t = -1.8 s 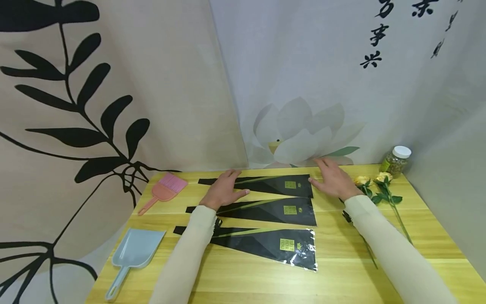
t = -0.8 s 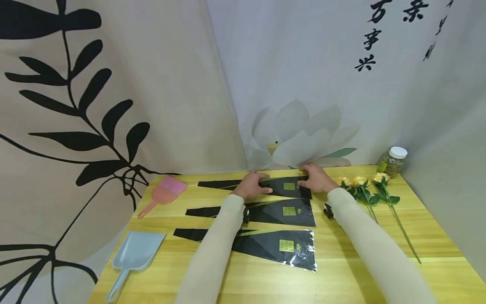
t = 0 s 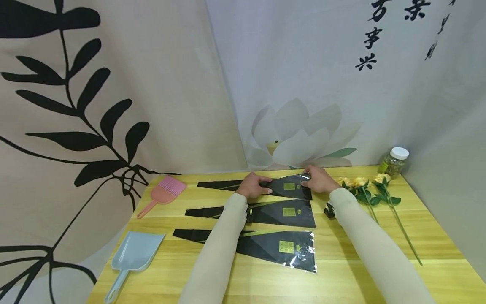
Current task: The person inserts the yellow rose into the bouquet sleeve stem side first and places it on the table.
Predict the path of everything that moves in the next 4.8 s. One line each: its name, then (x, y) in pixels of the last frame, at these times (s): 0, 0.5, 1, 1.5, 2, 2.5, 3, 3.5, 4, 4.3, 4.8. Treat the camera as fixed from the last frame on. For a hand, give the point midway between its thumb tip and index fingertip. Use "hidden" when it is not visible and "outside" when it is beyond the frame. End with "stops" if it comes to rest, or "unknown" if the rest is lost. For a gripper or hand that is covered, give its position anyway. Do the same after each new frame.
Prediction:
black bouquet sleeve: (266, 185) (266, 184) (266, 184) (266, 185) (254, 186) stops
left hand: (268, 185) (267, 185) (267, 185) (267, 185) (278, 181) (294, 178) (294, 178) (293, 178) (295, 181) stops

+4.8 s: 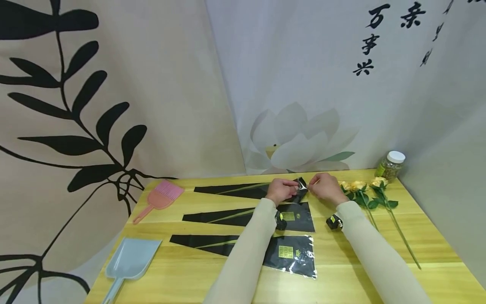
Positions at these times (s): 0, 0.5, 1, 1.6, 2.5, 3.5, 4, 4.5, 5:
yellow rose: (345, 187) (345, 187) (345, 187) (345, 187) (346, 203) (342, 167) (346, 156) (350, 156) (344, 158)
right hand: (304, 186) (315, 188) (336, 196) (347, 212) (346, 227) (330, 185) (329, 169) (329, 167) (323, 170)

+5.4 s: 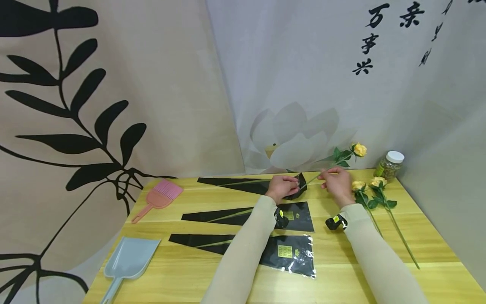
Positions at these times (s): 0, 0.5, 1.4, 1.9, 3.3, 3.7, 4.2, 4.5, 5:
yellow rose: (342, 160) (334, 161) (328, 160) (327, 163) (319, 166) (319, 166) (320, 167) (317, 167) (314, 168)
right hand: (319, 171) (312, 173) (311, 170) (310, 172) (304, 175) (304, 175) (305, 174) (303, 175) (298, 177)

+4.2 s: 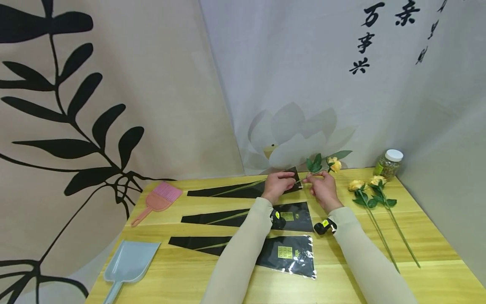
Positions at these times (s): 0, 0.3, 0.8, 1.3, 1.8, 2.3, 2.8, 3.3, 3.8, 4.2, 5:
yellow rose: (319, 166) (316, 167) (313, 168) (311, 170) (315, 167) (310, 167) (304, 170) (303, 170) stops
right hand: (304, 174) (302, 176) (297, 177) (294, 177) (303, 173) (299, 173) (292, 177) (297, 174) (298, 173) (294, 175) (291, 178)

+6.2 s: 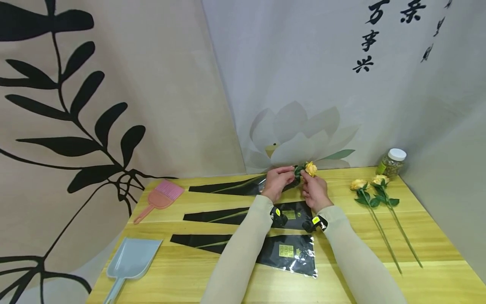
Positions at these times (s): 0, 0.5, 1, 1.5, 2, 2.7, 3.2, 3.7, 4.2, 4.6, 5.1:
yellow rose: (305, 170) (303, 169) (305, 170) (304, 171) (301, 173) (301, 176) (299, 178) (297, 178) (297, 178) (295, 180) (293, 183)
right hand: (298, 173) (294, 173) (298, 171) (306, 170) (301, 170) (299, 170) (296, 171) (292, 173) (293, 177) (291, 179) (289, 182)

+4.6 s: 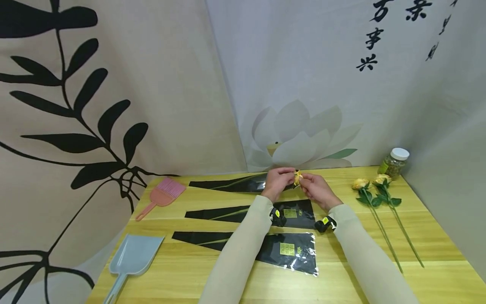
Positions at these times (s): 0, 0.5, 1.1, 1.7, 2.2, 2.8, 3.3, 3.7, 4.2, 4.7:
yellow rose: (297, 179) (295, 182) (293, 184) (291, 187) hidden hidden hidden (281, 187) stops
left hand: (291, 172) (294, 173) (290, 174) (292, 175) (291, 176) (294, 176) (290, 174) (281, 175) (264, 185) (265, 184)

